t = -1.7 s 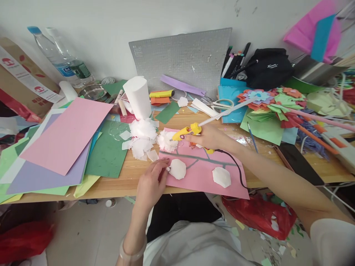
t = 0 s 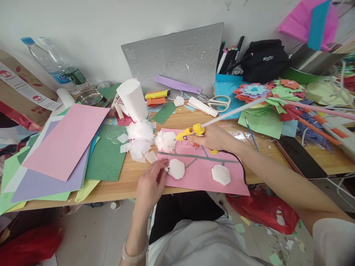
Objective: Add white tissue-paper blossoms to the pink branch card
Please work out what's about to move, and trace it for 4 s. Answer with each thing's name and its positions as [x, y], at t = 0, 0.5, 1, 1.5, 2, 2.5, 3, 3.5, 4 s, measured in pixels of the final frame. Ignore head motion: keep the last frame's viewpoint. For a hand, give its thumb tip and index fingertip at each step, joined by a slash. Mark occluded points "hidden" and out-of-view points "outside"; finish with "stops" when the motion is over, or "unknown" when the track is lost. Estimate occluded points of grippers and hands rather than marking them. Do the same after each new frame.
yellow hot glue gun: [192, 132] [191, 136] [193, 132] [188, 129] [187, 130] [190, 125] [187, 127] [189, 119] [187, 131]
right hand: [185, 140]/[192, 145] [187, 143]/[197, 147] [187, 140]/[195, 146] [182, 136]/[191, 142] [180, 137]/[190, 141] [183, 134]/[193, 138] [182, 136]/[192, 139] [180, 129]/[187, 135] [183, 138]/[195, 140]

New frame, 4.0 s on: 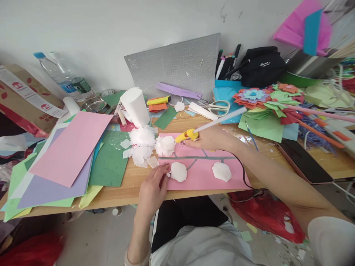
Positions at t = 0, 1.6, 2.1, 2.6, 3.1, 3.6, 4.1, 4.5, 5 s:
yellow hot glue gun: [189, 136] [265, 150] stops
wooden skewer: hidden [295, 165] [286, 180] [267, 210] [213, 177] [200, 170] [197, 168] [192, 169] [190, 170]
small white tissue square: [153, 162] [158, 163] [156, 163] [154, 163] [166, 159] [171, 153] [170, 154] [174, 150] hidden
left hand: [165, 175]/[169, 174] [153, 171]/[156, 157] [154, 169]/[153, 163] [147, 168]/[148, 168] [166, 162]/[165, 163] [168, 158]/[168, 158] [167, 157]/[166, 157] [169, 162]/[172, 162] [169, 163]/[172, 161]
right hand: [185, 143]/[197, 145] [275, 158]/[287, 171] unknown

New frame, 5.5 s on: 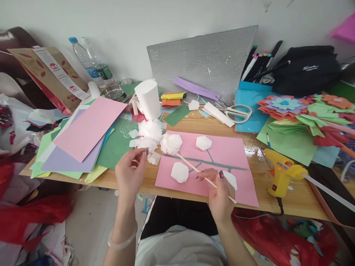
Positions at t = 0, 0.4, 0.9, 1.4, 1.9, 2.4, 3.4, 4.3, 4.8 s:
wooden skewer: [206, 178] [202, 177] [204, 183] [199, 177] [200, 179] [198, 176] [205, 179] [215, 178] [237, 175]
small white tissue square: [154, 158] [155, 158] [176, 153] [177, 152] [178, 150] [178, 150] [178, 150] [176, 159] hidden
left hand: [146, 154]/[149, 151] [147, 161]/[149, 163] [171, 154]/[172, 156] [172, 154]/[173, 155] [166, 166]/[169, 163] [168, 165]/[170, 160] [170, 165]/[173, 161] [176, 164]/[174, 156] [164, 163]/[161, 165]
right hand: [219, 174]/[200, 178] [216, 174]/[199, 179] [211, 180]/[195, 183] [204, 174]/[191, 173] [205, 177]/[191, 177] [203, 175]/[190, 174] [214, 176]/[197, 179] [233, 169]/[215, 179] [265, 176]/[241, 179]

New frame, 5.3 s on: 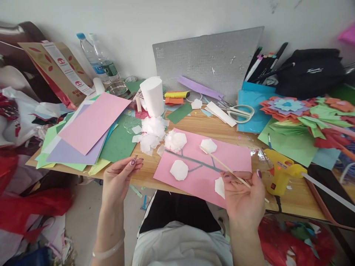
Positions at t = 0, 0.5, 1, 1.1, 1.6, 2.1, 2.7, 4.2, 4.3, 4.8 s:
wooden skewer: [234, 174] [226, 177] [226, 178] [225, 177] [221, 177] [165, 184] [134, 184] [230, 193] [225, 184] [204, 168]
small white tissue square: [161, 150] [161, 150] [161, 150] [161, 150] [161, 150] [161, 150] [161, 150] [185, 154] [185, 152] [181, 149]
left hand: [137, 161]/[134, 157] [137, 165]/[135, 165] [109, 154]/[106, 153] [117, 152]/[118, 154] [142, 148]/[141, 145] [149, 179]/[151, 178] [103, 188]/[107, 178] [176, 151]/[178, 154] [177, 148]/[179, 151] [177, 146]/[177, 147]
right hand: [257, 173]/[237, 177] [248, 176]/[232, 182] [248, 177]/[231, 181] [245, 176]/[229, 180] [237, 177]/[223, 180] [150, 189]/[145, 188] [150, 202]/[126, 181] [248, 186]/[217, 191] [235, 175]/[212, 182] [206, 161]/[197, 166]

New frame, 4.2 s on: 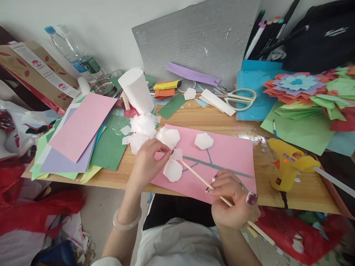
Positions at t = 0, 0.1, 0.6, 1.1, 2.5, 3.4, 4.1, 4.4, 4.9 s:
wooden skewer: [224, 199] [218, 189] [197, 170] [193, 170] [203, 185] [211, 180] [196, 175] [190, 172] [199, 180]
small white tissue square: [176, 154] [177, 151] [173, 148] [171, 145] hidden hidden hidden hidden hidden
left hand: [167, 151]/[168, 155] [168, 148]/[170, 151] [168, 145]/[169, 147] [164, 155]/[156, 144] [162, 155]/[154, 151] [156, 151]/[161, 152] [167, 152]/[169, 154] [164, 158]/[164, 157] [161, 158]/[164, 158]
right hand: [245, 192]/[210, 197] [229, 178]/[204, 186] [198, 161]/[188, 167] [193, 160]/[184, 166] [210, 176]/[193, 182] [221, 169]/[203, 180] [194, 159]/[186, 171] [186, 158]/[183, 169] [198, 164]/[187, 175]

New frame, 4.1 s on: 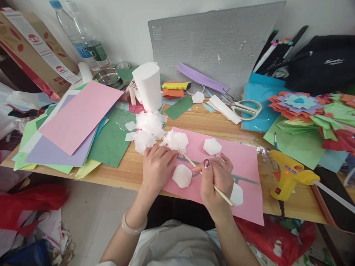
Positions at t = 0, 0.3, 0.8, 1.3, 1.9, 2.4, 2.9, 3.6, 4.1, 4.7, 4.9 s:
wooden skewer: [207, 179] [201, 176] [213, 185] [223, 189] [201, 178] [195, 174] [197, 169] [190, 173] [206, 191] [235, 199] [236, 198]
left hand: [174, 153]/[176, 155] [170, 158]/[169, 157] [167, 158]/[168, 158] [154, 150]/[156, 151] [169, 151]/[171, 152] [166, 160]/[160, 150] [166, 160]/[157, 150] [166, 161]/[158, 152] [165, 160]/[156, 150] [168, 156]/[167, 156] [169, 160]/[171, 159]
right hand: [206, 163]/[196, 174] [198, 160]/[193, 172] [214, 168]/[199, 178] [228, 172]/[209, 183] [199, 163]/[190, 172] [192, 160]/[188, 171] [196, 152]/[187, 167] [191, 158]/[183, 168] [211, 178]/[195, 185] [242, 183]/[220, 198] [242, 182]/[221, 197]

